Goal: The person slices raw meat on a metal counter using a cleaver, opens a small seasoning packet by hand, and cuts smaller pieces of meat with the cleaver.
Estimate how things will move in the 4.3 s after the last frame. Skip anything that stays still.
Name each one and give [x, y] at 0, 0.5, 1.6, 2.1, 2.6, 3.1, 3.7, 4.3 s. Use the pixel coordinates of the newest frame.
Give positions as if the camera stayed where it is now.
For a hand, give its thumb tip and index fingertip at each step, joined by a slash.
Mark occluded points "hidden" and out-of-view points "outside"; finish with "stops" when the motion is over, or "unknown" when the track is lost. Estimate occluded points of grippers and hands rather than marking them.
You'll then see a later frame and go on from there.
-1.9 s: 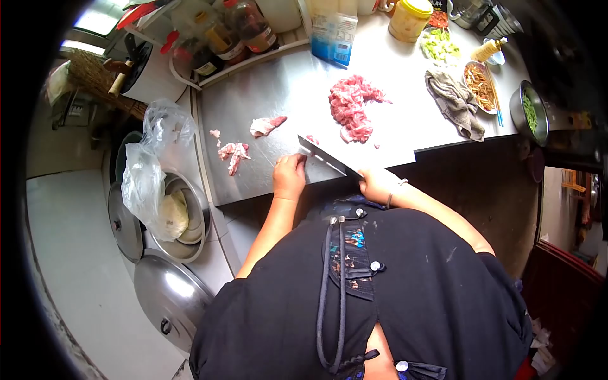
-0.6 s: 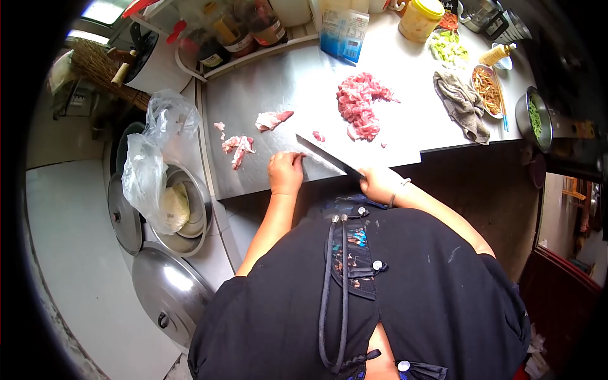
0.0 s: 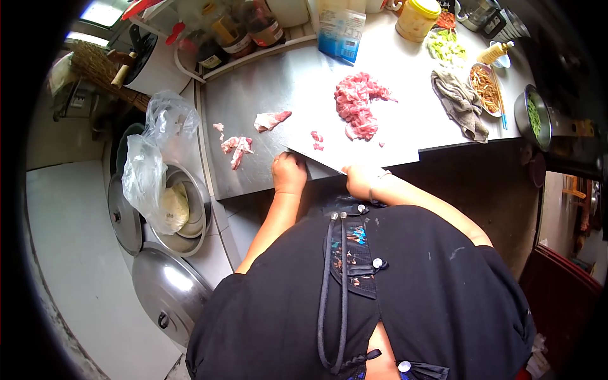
steel cleaver: [315, 161] [331, 156] [335, 157] [337, 154] [322, 146] [336, 155] [332, 158] [346, 176]
small scrap of raw meat: [300, 154] [300, 151] [307, 147] [309, 143] [305, 142] [300, 141] [305, 151] [305, 151]
left hand: [299, 158]/[297, 159] [294, 155]/[294, 154] [305, 155]/[303, 148] [307, 143]/[304, 144] [306, 142]/[303, 141] [293, 146]/[292, 144] [287, 151]/[293, 144] [323, 159]/[323, 151]
right hand: [353, 180]/[346, 172] [368, 180]/[362, 175] [360, 185]/[363, 180] [360, 182]/[364, 178] [352, 166]/[352, 164] [369, 176]/[369, 174] [370, 179]/[364, 169] [372, 191]/[358, 167]

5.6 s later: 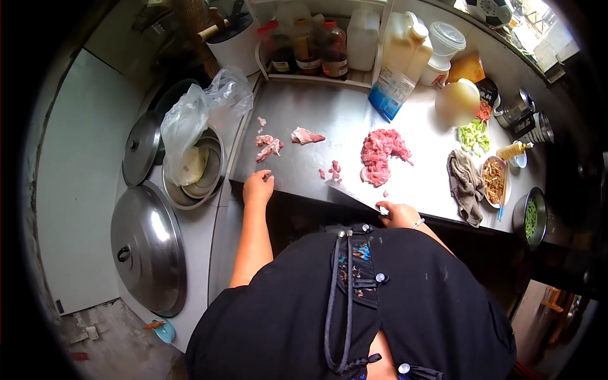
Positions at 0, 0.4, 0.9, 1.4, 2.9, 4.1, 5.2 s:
steel cleaver: [354, 194] [357, 191] [359, 191] [357, 190] [355, 195] [344, 182] [309, 187]
fatty strip of raw meat: [269, 150] [269, 151] [278, 149] [284, 151] [307, 172] stops
left hand: [271, 177]/[268, 172] [264, 161]/[259, 153] [273, 157]/[270, 155] [276, 148]/[278, 152] [305, 183]/[304, 179] [309, 179]/[301, 180] [307, 187]/[306, 180]
right hand: [383, 219]/[380, 206] [387, 218]/[380, 203] [387, 215]/[380, 202] [388, 217]/[380, 203] [381, 218]/[379, 207] [361, 210]/[363, 206] [341, 205]/[340, 200]

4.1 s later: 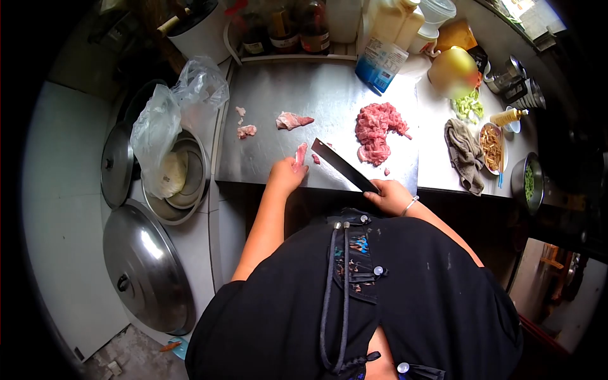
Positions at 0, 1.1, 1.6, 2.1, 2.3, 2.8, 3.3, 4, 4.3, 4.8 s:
steel cleaver: [343, 166] [305, 176] [309, 177] [302, 171] [303, 169] [317, 132] [327, 174] [332, 179] [326, 177] [332, 149]
fatty strip of raw meat: [300, 156] [300, 158] [309, 162] [313, 161] [319, 163] [314, 171] [303, 165] [318, 164] [325, 166] [308, 162]
left hand: [303, 167]/[295, 169] [302, 176]/[299, 168] [302, 176]/[301, 172] [317, 180]/[318, 169] [324, 183]/[325, 174] [307, 184]/[309, 181] [302, 167]/[290, 154] [318, 181]/[315, 177] [325, 181]/[323, 175] [312, 168]/[309, 160]
right hand: [366, 195]/[367, 189] [344, 192]/[341, 186] [349, 194]/[344, 189] [340, 187]/[338, 183] [335, 183]/[334, 179] [339, 163]/[339, 161] [359, 197]/[356, 189] [369, 200]/[364, 193] [362, 196]/[358, 189] [359, 177]/[357, 176]

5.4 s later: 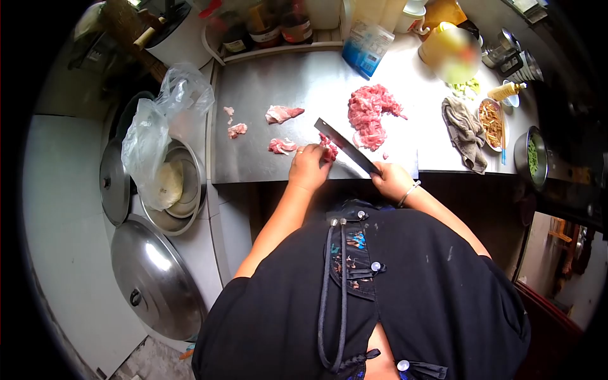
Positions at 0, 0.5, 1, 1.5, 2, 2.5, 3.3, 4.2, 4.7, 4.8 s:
steel cleaver: [345, 146] [351, 163] [346, 163] [338, 170] [329, 164] [336, 167] [320, 160] [317, 160] [337, 166] [340, 168]
thin slice of raw meat: [323, 152] [310, 155] [315, 157] [315, 162] [309, 162] hidden hidden hidden hidden hidden
left hand: [327, 158]/[326, 150] [303, 155]/[300, 161] [318, 160]/[313, 160] [314, 171]/[317, 167] [310, 169]/[311, 163] [320, 168]/[318, 166] stops
right hand: [372, 174]/[372, 174] [381, 190]/[378, 185] [375, 188]/[374, 181] [378, 189]/[378, 185] [375, 184]/[370, 179] [376, 184]/[372, 180] [364, 178]/[359, 174] [361, 176]/[355, 172] [376, 184]/[371, 180] [378, 185]/[372, 182]

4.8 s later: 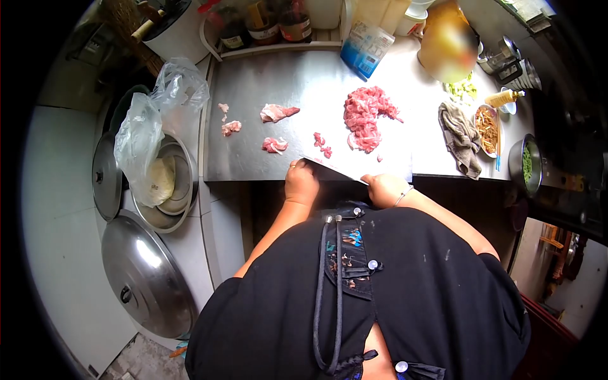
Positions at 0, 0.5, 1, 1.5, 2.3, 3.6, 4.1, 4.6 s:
steel cleaver: [333, 169] [317, 163] [331, 169] [310, 161] [328, 169] [327, 169] [314, 163] [326, 169]
right hand: [371, 188]/[366, 184] [360, 181]/[353, 176] [370, 189]/[363, 181] [352, 182]/[347, 177] [366, 190]/[360, 184] [365, 190]/[357, 182] [357, 183]/[351, 180] [365, 189]/[359, 185]

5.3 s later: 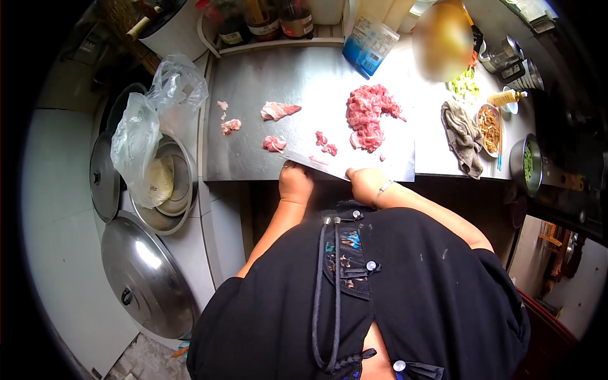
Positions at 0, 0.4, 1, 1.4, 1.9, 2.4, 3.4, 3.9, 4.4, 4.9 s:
steel cleaver: [314, 164] [337, 156] [322, 164] [314, 163] [328, 165] [322, 168] [346, 158] [330, 171] [316, 166] [334, 168]
thin slice of raw meat: hidden [312, 162] [308, 161] [306, 161] stops
right hand: [359, 186]/[355, 181] [371, 182]/[368, 178] [361, 186]/[355, 181] [357, 185]/[351, 179] [366, 188]/[361, 182] [365, 191]/[359, 186] [375, 186]/[374, 184] [368, 193]/[362, 186] [360, 186]/[353, 181] [367, 192]/[365, 187]

